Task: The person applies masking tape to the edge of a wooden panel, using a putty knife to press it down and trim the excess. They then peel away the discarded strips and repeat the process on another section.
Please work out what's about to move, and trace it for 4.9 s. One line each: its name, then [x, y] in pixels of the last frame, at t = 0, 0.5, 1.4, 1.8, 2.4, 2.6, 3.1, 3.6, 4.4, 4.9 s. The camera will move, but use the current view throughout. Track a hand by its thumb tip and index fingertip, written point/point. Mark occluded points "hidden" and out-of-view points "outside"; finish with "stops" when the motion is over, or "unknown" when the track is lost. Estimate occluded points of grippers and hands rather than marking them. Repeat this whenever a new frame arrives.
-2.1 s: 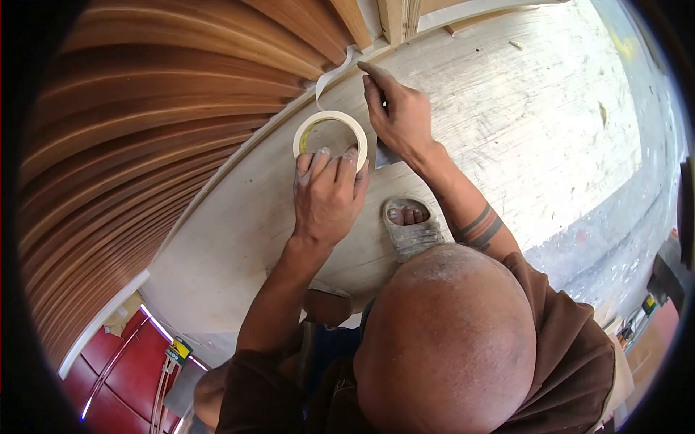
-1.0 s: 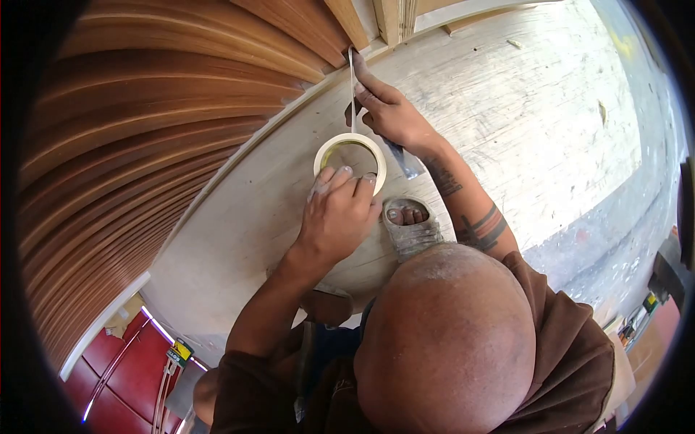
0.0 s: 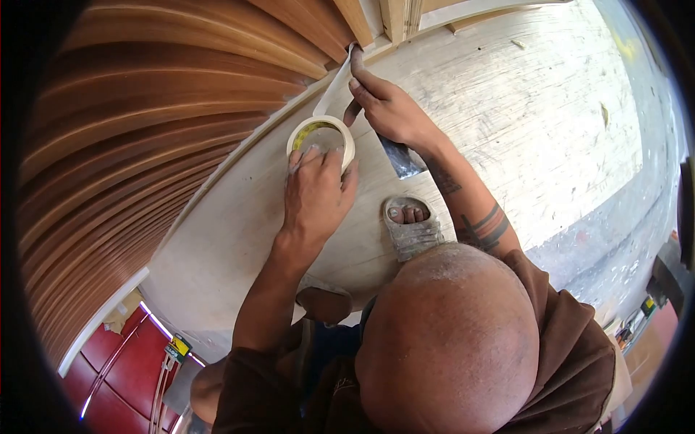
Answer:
roll of masking tape: [321, 148] [345, 153] [353, 160] [348, 153] [342, 150] [355, 165] [349, 157] [358, 151] [327, 154] [333, 151]
metal putty knife: [401, 156] [418, 153] [419, 153] [414, 151] [414, 154] [415, 158] [413, 155] [418, 139] [389, 163] [415, 158]
left hand: [352, 164]/[340, 155] [376, 172]/[366, 160] [383, 182]/[375, 164] [381, 171]/[371, 161] [374, 168]/[362, 154] [384, 188]/[372, 174] [379, 171]/[364, 158] [386, 170]/[373, 155] [357, 170]/[344, 153] [364, 168]/[352, 152]
right hand: [352, 80]/[351, 49] [369, 76]/[357, 51] [368, 76]/[355, 53] [367, 70]/[356, 49] [367, 78]/[355, 49] [369, 80]/[356, 52] [365, 78]/[355, 50] [368, 76]/[351, 56] [350, 90]/[350, 50] [362, 97]/[353, 56]

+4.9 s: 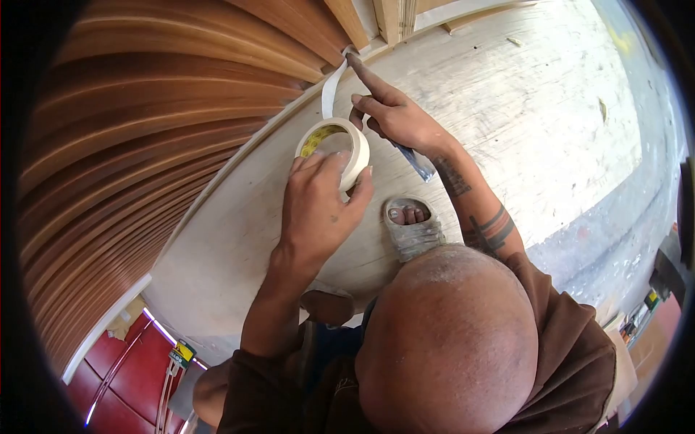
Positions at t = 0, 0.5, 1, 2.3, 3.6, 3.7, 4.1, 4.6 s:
roll of masking tape: [331, 155] [331, 154] [329, 152] [329, 150] [344, 147] [354, 152] [332, 146] [340, 146]
metal putty knife: [414, 159] [417, 158] [424, 209] [408, 192] [361, 61] [363, 61] [365, 61] [370, 63]
left hand: [362, 171]/[350, 156] [361, 171]/[349, 157] [359, 165]/[346, 152] [361, 166]/[348, 157] [365, 182]/[363, 168] [366, 185]/[366, 171] [358, 174]/[353, 160] [369, 174]/[363, 156]
right hand: [358, 100]/[349, 58] [371, 88]/[357, 76] [393, 165]/[407, 171] [413, 187]/[414, 180] [365, 73]/[360, 53] [364, 74]/[362, 54] [370, 73]/[372, 51] [373, 77]/[375, 54]

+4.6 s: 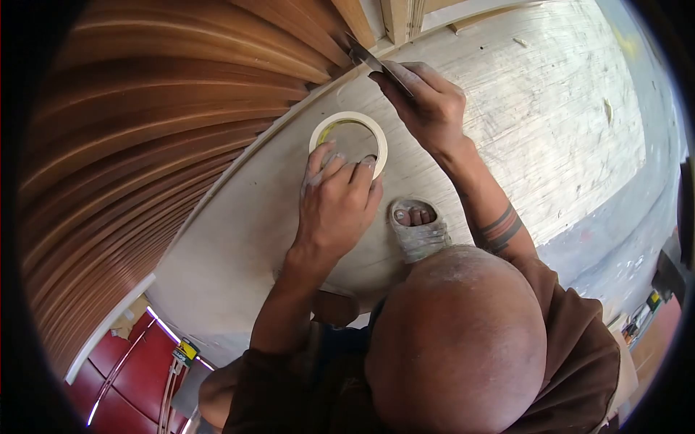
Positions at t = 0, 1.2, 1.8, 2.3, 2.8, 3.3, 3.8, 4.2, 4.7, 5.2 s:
roll of masking tape: [347, 149] [370, 141] [358, 139] [353, 138] [350, 135] [325, 151] [321, 144] [318, 142] [316, 140] [310, 135]
metal putty knife: [378, 65] [381, 62] [406, 64] [378, 68] [371, 57] [382, 64] [380, 65] [374, 72] [394, 72] [374, 84]
left hand: [377, 176]/[371, 158] [399, 171]/[393, 152] [390, 164]/[381, 148] [386, 162]/[377, 146] [385, 160]/[376, 143] [361, 160]/[345, 150] [354, 146]/[336, 139] [352, 142]/[337, 141] [353, 141]/[339, 142] [346, 130]/[336, 140]
right hand: [381, 78]/[383, 56] [389, 77]/[390, 56] [410, 83]/[415, 62] [387, 84]/[387, 61] [380, 73]/[382, 54] [385, 79]/[391, 60] [387, 82]/[389, 61] [380, 92]/[380, 67] [398, 87]/[402, 68] [382, 101]/[380, 80]

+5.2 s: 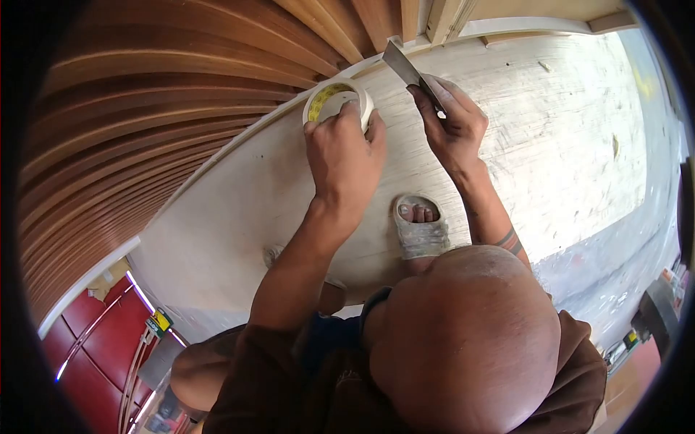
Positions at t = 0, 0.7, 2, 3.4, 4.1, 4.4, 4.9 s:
metal putty knife: [410, 74] [405, 73] [407, 75] [391, 71] [378, 66] [382, 72] [386, 75]
left hand: [375, 113]/[362, 121] [376, 109]/[364, 117] [374, 119]/[360, 128] [372, 117]/[359, 125] [386, 140]/[371, 126] [379, 139]/[367, 124] [378, 135]/[370, 125]
right hand: [414, 92]/[418, 71] [407, 90]/[411, 69] [411, 90]/[415, 75] [395, 86]/[396, 69] [381, 87]/[382, 64] [382, 91]/[382, 75] [390, 95]/[391, 76]

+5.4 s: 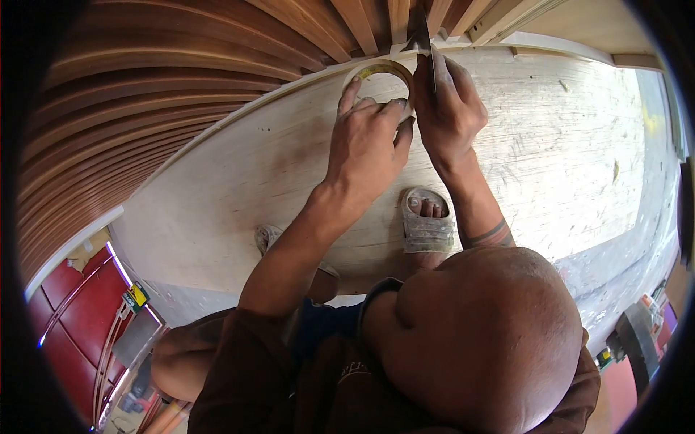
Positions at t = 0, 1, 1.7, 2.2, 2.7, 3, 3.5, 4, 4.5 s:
roll of masking tape: [379, 92] [393, 95] [403, 95] [407, 96] [400, 94] [401, 94] [397, 99] stops
metal putty knife: [426, 47] [435, 54] [432, 55] [435, 53] stops
left hand: [406, 122]/[405, 111] [420, 125]/[414, 115] [431, 127]/[425, 109] [429, 131]/[428, 117] [428, 126]/[421, 105] [428, 126]/[422, 107] [428, 128]/[419, 107] [431, 129]/[420, 113] [430, 121]/[417, 118]
right hand: [417, 70]/[432, 45] [433, 69]/[442, 48] [434, 75]/[443, 49] [437, 72]/[444, 47] [439, 72]/[445, 48] [440, 77]/[450, 53] [440, 70]/[449, 50] [432, 74]/[443, 48] [436, 66]/[443, 49]

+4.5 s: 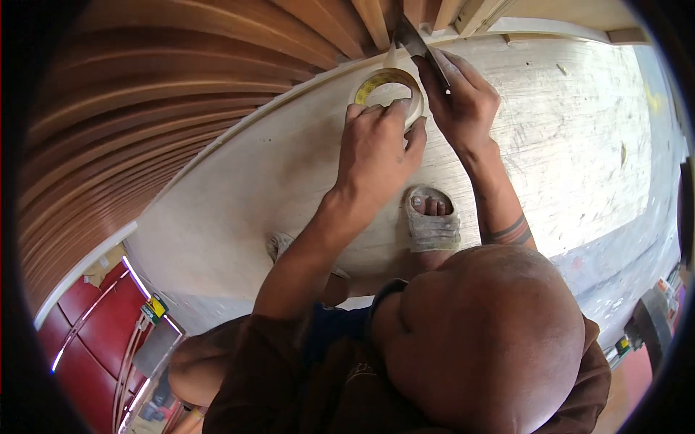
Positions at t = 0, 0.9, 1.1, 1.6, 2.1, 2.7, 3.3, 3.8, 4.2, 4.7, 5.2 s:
roll of masking tape: [388, 102] [408, 97] [406, 93] [408, 92] [416, 92] [416, 91] [411, 86] [423, 86] [423, 86] [411, 87] [406, 84]
metal putty knife: [421, 50] [441, 53] [439, 53] [440, 53] [436, 49] [435, 50] [432, 45] [433, 44] [435, 45] [436, 50] [433, 42]
left hand: [420, 121]/[407, 118] [436, 117]/[418, 107] [434, 114]/[416, 102] [437, 115]/[419, 96] [441, 112]/[424, 97] [443, 113]/[427, 98] [439, 108]/[424, 91] [449, 114]/[438, 101] [453, 113]/[440, 100] [440, 113]/[428, 96] [435, 110]/[421, 93]
right hand: [421, 64]/[424, 45] [448, 67]/[450, 51] [446, 66]/[449, 50] [447, 67]/[451, 50] [442, 65]/[446, 49] [444, 66]/[446, 50] [442, 65]/[446, 45] [444, 59]/[446, 41] stops

